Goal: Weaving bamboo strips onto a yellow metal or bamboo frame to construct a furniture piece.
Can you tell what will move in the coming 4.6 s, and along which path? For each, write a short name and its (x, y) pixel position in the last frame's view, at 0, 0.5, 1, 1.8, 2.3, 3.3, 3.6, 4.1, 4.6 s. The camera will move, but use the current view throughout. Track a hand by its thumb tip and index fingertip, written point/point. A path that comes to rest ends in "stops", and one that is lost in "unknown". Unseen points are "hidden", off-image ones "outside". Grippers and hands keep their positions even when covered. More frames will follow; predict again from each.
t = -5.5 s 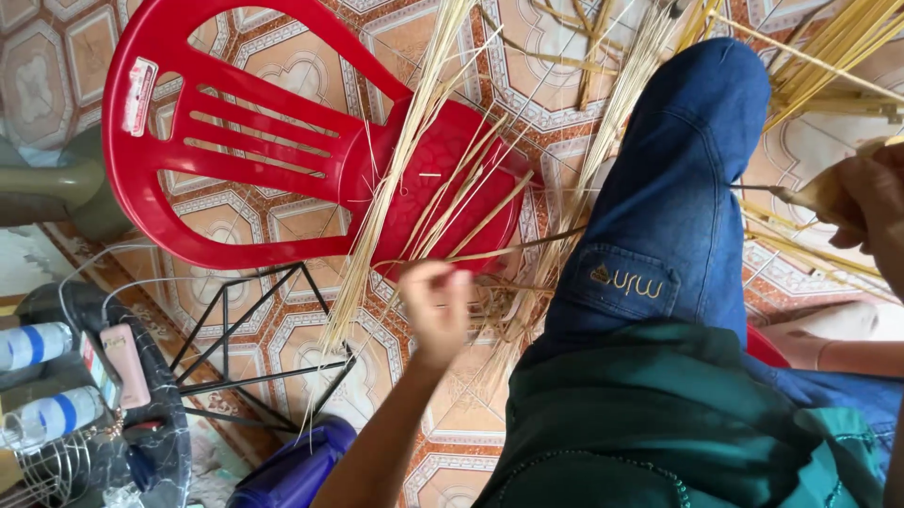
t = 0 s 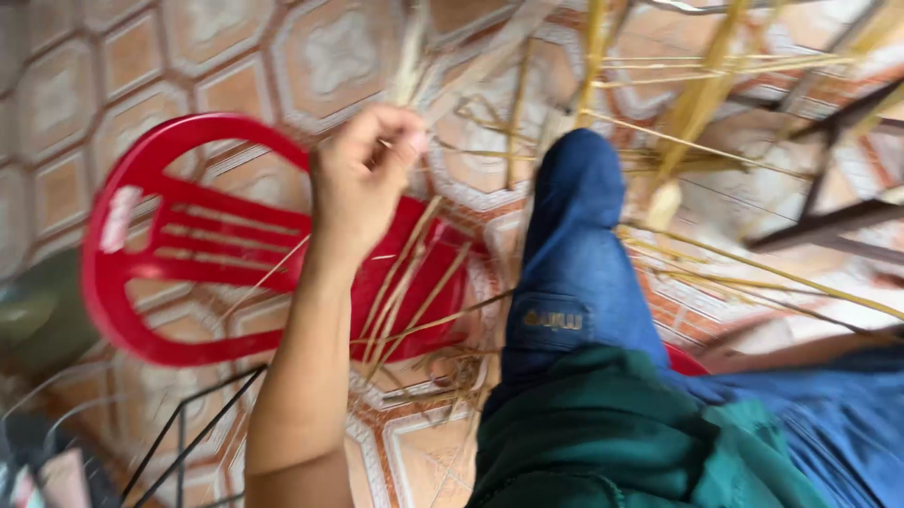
yellow rod frame: (678, 141) (678, 141) (678, 141) (728, 152) (735, 154) (746, 155) (754, 155) (732, 156) (745, 156)
flat tan wrapping strip: (661, 205) (661, 205) (739, 159) outside (814, 187) (673, 287) (738, 299) (685, 250) (678, 282)
thin pale bamboo strip: (473, 71) (789, 139) outside (819, 305) (832, 307) (863, 339) (862, 309) (849, 318) (871, 336)
left hand: (414, 125)/(416, 122) (669, 204)/(675, 172) (706, 205)/(716, 213) (854, 214)/(874, 210) (646, 253)/(654, 225) (653, 245)/(677, 235) (672, 267)/(692, 244) (676, 237)/(655, 260) (684, 243)/(679, 240)

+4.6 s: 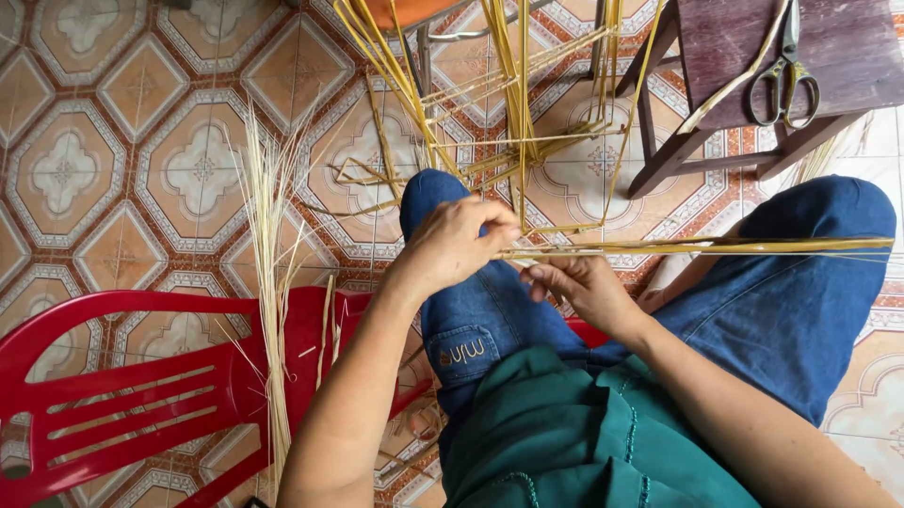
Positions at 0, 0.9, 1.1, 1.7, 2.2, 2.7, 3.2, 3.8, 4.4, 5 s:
bundle of thin pale bamboo strips: (270, 310) (270, 310) (270, 310) (270, 310) (270, 310) (270, 310) (270, 310) (270, 310) (275, 326) (256, 345)
yellow rod frame: (534, 141) (543, 137) (538, 135) (538, 142) (538, 138) (547, 139) (510, 145) (506, 161) (508, 147) (508, 147)
flat tan wrapping strip: (544, 260) (598, 256) (597, 216) (585, 186) (598, 248) (614, 272) (541, 194) (571, 248) (564, 229) (543, 233)
thin pale bamboo strip: (678, 251) (496, 96) (477, 98) (543, 111) (515, 116) (396, 120) (364, 131) (424, 157) (576, 179) (576, 179)
left hand: (517, 234)/(516, 231) (526, 242)/(511, 226) (528, 237)/(506, 228) (528, 245)/(505, 241) (531, 234)/(501, 231) (525, 239)/(504, 239) (534, 245)/(503, 246) (522, 216)/(508, 196) (314, 322)/(305, 318) (267, 385)/(257, 384)
right hand: (537, 272)/(527, 278) (611, 225)/(573, 207) (689, 214)/(642, 206) (724, 268)/(691, 257) (547, 266)/(540, 264) (591, 253)/(573, 262) (623, 183)/(611, 198) (571, 228)/(573, 219) (585, 212)/(585, 191) (569, 215)/(572, 189)

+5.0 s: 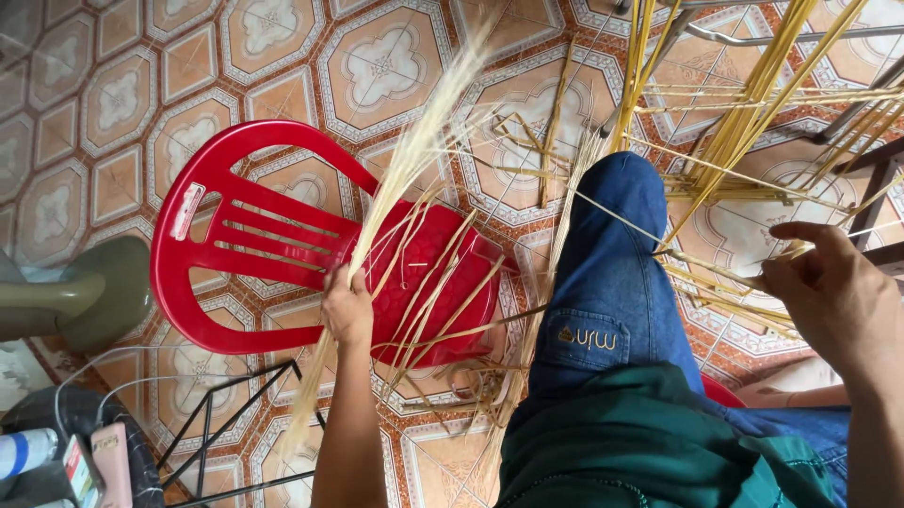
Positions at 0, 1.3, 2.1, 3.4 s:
bundle of thin pale bamboo strips: (370, 233) (657, 230) (631, 212) (514, 171)
curved pale bamboo strip: hidden hidden (760, 160) (715, 215)
left hand: (362, 271)/(353, 266) (636, 269)/(639, 245) (624, 228)/(647, 213) (526, 151)/(549, 144)
right hand: (767, 267)/(784, 243) (627, 287)/(633, 281) (663, 293)/(666, 289) outside/(876, 230)

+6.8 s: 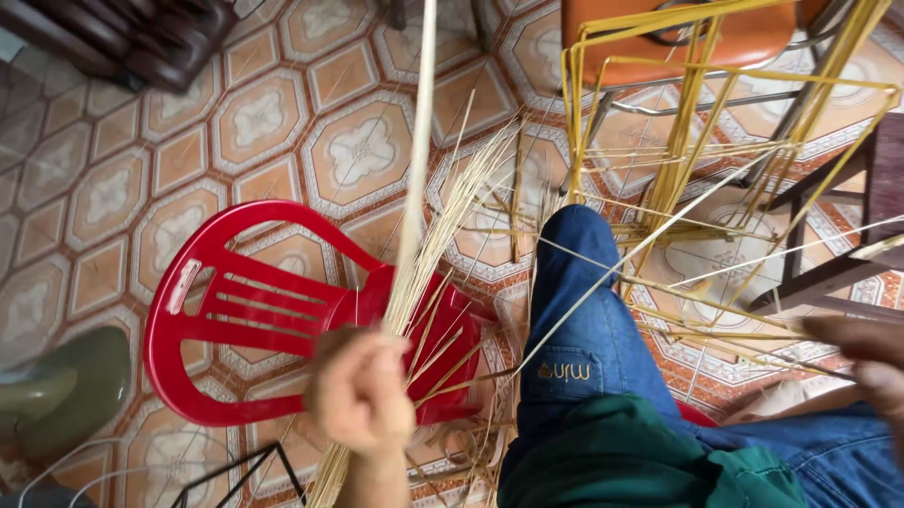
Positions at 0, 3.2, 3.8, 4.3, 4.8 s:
yellow rod frame: (671, 212) (755, 212) (722, 215) (787, 204) (787, 204)
flat tan wrapping strip: hidden (701, 292) (695, 294) (786, 228) outside
thin pale bamboo strip: (418, 162) hidden (812, 281) (844, 338) (772, 347)
curved pale bamboo strip: (636, 248) (695, 207) (652, 200) (725, 215) (725, 215)
left hand: (391, 339)/(387, 323) (670, 292)/(660, 280) (691, 296)/(649, 311) (779, 273)/(798, 262) (829, 287)/(867, 250)

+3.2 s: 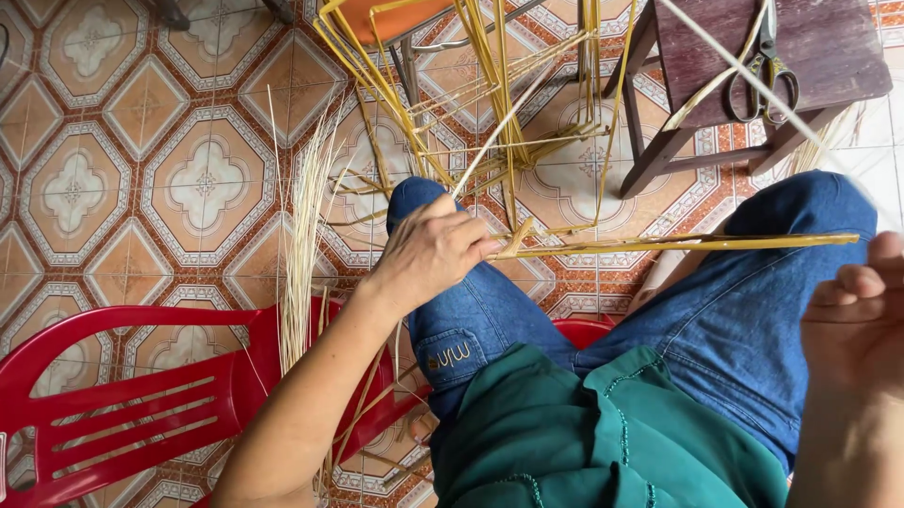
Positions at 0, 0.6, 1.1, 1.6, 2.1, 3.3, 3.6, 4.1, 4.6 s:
flat tan wrapping strip: (520, 236) (529, 232) (530, 165) (630, 107) (546, 224) (638, 262) (567, 200) (554, 282) (668, 273)
thin pale bamboo strip: hidden (615, 179) (659, 221) (600, 259) (600, 257) (604, 245) (603, 245) (604, 251) (626, 243)
curved pale bamboo strip: (477, 158) (450, 159) (462, 182) stops
left hand: (494, 248)/(480, 241) (525, 235)/(501, 262) (541, 212)/(559, 190) (576, 216)/(597, 164) (520, 245)/(516, 232) (533, 259)/(525, 251) (532, 240)/(525, 235) (526, 274)/(540, 241) (537, 244)/(530, 225)

